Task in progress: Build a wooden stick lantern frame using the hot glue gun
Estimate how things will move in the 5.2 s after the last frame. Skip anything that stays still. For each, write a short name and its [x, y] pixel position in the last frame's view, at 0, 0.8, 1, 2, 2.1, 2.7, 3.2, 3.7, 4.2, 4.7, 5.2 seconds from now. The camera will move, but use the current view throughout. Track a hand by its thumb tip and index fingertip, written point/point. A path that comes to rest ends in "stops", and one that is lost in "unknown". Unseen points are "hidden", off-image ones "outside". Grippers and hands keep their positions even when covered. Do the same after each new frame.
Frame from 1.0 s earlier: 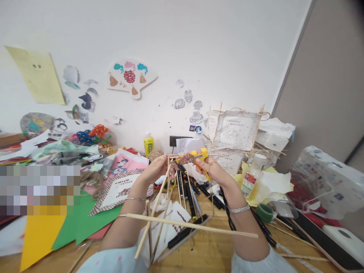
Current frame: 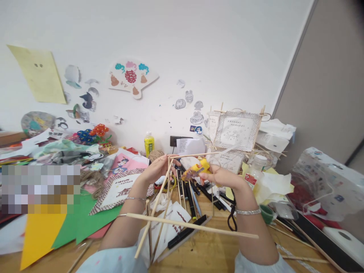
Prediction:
yellow hot glue gun: [200, 167] [207, 197] stops
wooden stick lantern frame: [160, 193] [161, 194] [161, 193] [160, 196] [161, 196] [162, 199] stops
left hand: [170, 156]/[180, 156] [168, 155]/[177, 158] [168, 155]/[178, 159] [169, 157]/[179, 159] [168, 157]/[179, 158] [168, 156]/[180, 160] [170, 170]/[181, 160] [172, 175]/[181, 162] [172, 177]/[181, 164] stops
right hand: [198, 176]/[204, 182] [201, 178]/[197, 172] [201, 162]/[200, 156] [217, 159]/[211, 161] [217, 162]/[211, 163] [216, 169]/[210, 167] [218, 174]/[211, 170] stops

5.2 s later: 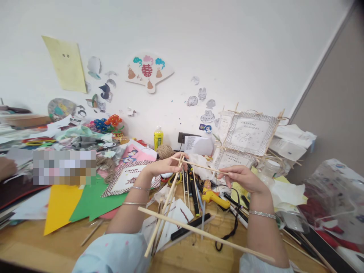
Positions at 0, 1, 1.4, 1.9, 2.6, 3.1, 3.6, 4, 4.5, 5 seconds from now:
left hand: [182, 170]/[189, 161] [181, 165]/[187, 160] [174, 147]/[187, 161] [178, 153]/[187, 160] [178, 154]/[187, 159] [179, 155]/[187, 160] [176, 155]/[185, 158] [176, 154]/[184, 157] [175, 154]/[182, 157] [174, 154]/[180, 158]

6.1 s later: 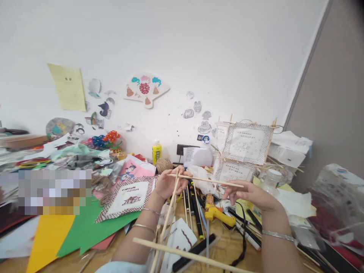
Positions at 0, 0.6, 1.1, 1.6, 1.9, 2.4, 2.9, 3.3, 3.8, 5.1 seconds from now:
right hand: [236, 196]/[222, 187] [237, 195]/[224, 189] [235, 194]/[219, 185] [237, 194]/[219, 184] [236, 190]/[221, 183] [231, 189]/[220, 192] [229, 191]/[220, 194] [230, 192]/[219, 194] [229, 191]/[218, 193] [230, 190]/[216, 191]

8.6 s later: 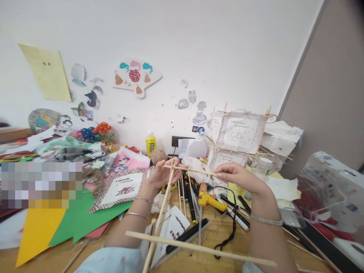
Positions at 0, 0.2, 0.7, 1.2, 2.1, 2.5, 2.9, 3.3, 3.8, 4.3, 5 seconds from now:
right hand: [216, 176]/[212, 178] [214, 176]/[211, 178] [192, 173]/[192, 176] [188, 169]/[190, 176] [186, 170]/[191, 174] [188, 169]/[191, 175] [189, 172]/[191, 176] [190, 172]/[194, 178] [188, 170]/[193, 175] stops

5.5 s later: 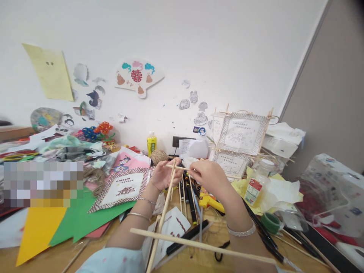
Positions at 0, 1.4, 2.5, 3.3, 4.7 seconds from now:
left hand: [170, 162]/[176, 166] [164, 161]/[173, 166] stops

